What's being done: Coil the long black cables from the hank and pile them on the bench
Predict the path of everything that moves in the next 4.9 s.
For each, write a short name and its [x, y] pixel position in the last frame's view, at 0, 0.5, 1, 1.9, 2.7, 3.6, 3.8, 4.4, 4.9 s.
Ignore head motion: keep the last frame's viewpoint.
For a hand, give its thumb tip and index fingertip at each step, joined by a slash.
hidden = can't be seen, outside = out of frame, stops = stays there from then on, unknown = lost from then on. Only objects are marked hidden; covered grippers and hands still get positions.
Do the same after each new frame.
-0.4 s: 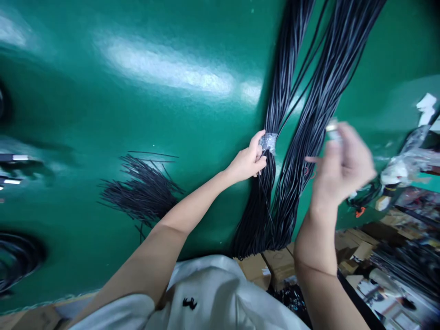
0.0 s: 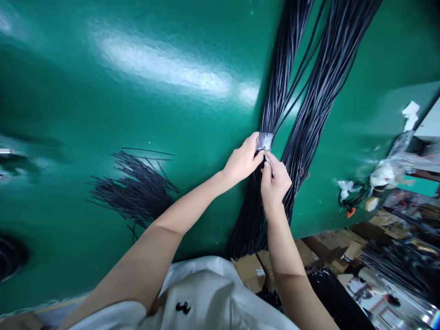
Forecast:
small silver utility knife: [267, 161] [263, 153] [263, 156] hidden [290, 130] [266, 151] [267, 147] [311, 173] [333, 188]
clear plastic wrap band: [265, 141] [264, 140] [265, 142] [265, 141] [264, 141] [264, 140] [263, 140] [238, 139] [270, 222]
left hand: [261, 151]/[260, 133] [258, 150]/[259, 133] [258, 151]/[261, 131] [260, 151]/[261, 132] [258, 150]/[259, 133] [259, 145]/[260, 135] [259, 145]/[260, 135] [226, 133]/[232, 135] [269, 220]/[269, 218]
right hand: [267, 163]/[264, 152] [264, 160]/[264, 150] [265, 160]/[264, 151] [263, 154]/[263, 147] [288, 137]/[282, 126] [265, 151]/[267, 141] [267, 148]/[270, 138] [310, 184]/[312, 175] [307, 205]/[304, 196]

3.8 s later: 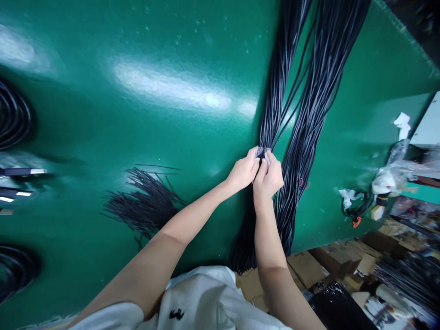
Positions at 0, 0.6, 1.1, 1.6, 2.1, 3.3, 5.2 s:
small silver utility knife: [267, 159] [311, 182] [335, 197] [335, 197] [335, 197] hidden hidden
clear plastic wrap band: [263, 152] [254, 167] [327, 299] [335, 220] [343, 194] [350, 182] [383, 256]
left hand: [259, 157]/[259, 148] [228, 148]/[233, 149] [271, 231]/[271, 228] [233, 211]/[230, 197] [222, 207]/[224, 195] [225, 209]/[229, 196] [209, 291]/[211, 281]
right hand: [267, 160]/[269, 151] [311, 194]/[312, 184] [308, 215]/[305, 206] [318, 212]/[317, 209] [336, 197]/[335, 193] [326, 180]/[343, 181] [272, 233]/[274, 228]

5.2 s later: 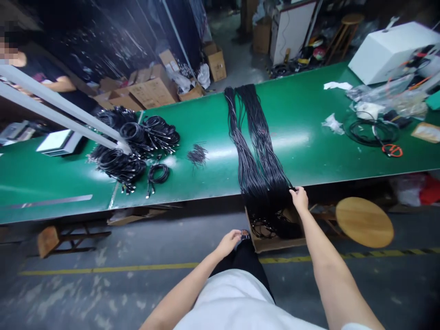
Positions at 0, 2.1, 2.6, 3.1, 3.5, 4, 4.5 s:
long black cable: [291, 188] [286, 179] [292, 194] [261, 207] [296, 244] [207, 262] [184, 273]
left hand: [237, 237]/[240, 234] [296, 217]/[297, 213] [295, 221]/[293, 222] [278, 204]/[282, 214] [289, 285]/[282, 299] [193, 278]/[204, 277] [149, 271]/[159, 261]
right hand: [289, 189]/[292, 188] [286, 194]/[288, 204] [307, 195]/[297, 195] [274, 226]/[277, 234] [339, 188]/[336, 199] [215, 256]/[213, 247] [222, 283]/[223, 286]

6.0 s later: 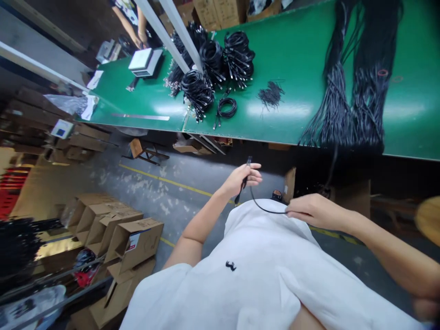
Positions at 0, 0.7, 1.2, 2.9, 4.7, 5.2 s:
long black cable: [253, 194] [247, 178] [225, 164] [221, 175] [225, 156] [270, 183]
left hand: [251, 165]/[257, 167] [235, 164]/[246, 157] [215, 156]/[219, 144] [217, 160]/[226, 158] unknown
right hand: [288, 209]/[289, 214] [311, 174]/[311, 179] [308, 195]/[311, 202] unknown

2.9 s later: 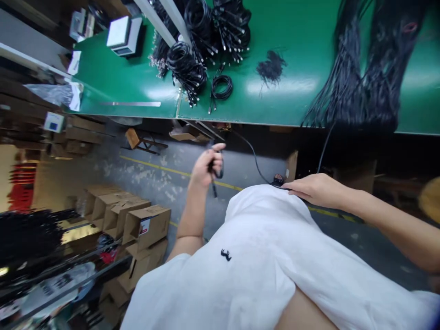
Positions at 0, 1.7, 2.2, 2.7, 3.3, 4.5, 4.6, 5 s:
long black cable: [217, 165] [221, 144] [268, 171] [250, 168] [230, 161] [243, 173] [256, 182] [245, 194]

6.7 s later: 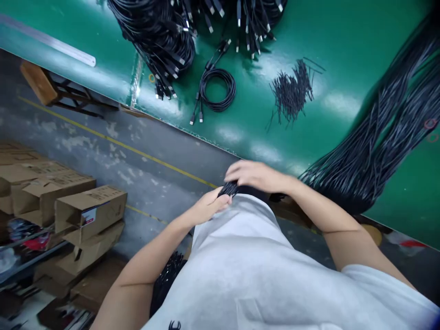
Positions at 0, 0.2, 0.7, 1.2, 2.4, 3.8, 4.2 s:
long black cable: [230, 189] [224, 167] [228, 157] [234, 158] [218, 187] [214, 146] [209, 147]
black twist tie: hidden [297, 108] [307, 107] [259, 170] hidden hidden hidden
left hand: [228, 192]/[226, 201] [220, 171]/[220, 181] [225, 154]/[229, 167] [237, 165]/[240, 175] [229, 176]/[228, 180] [227, 147]/[228, 129] [223, 148]/[223, 129]
right hand: [244, 169]/[232, 168] [295, 104]/[299, 105] [310, 106]/[308, 107] [262, 159]/[264, 161] [227, 184]/[216, 182] [229, 146]/[232, 143] [228, 145]/[228, 143]

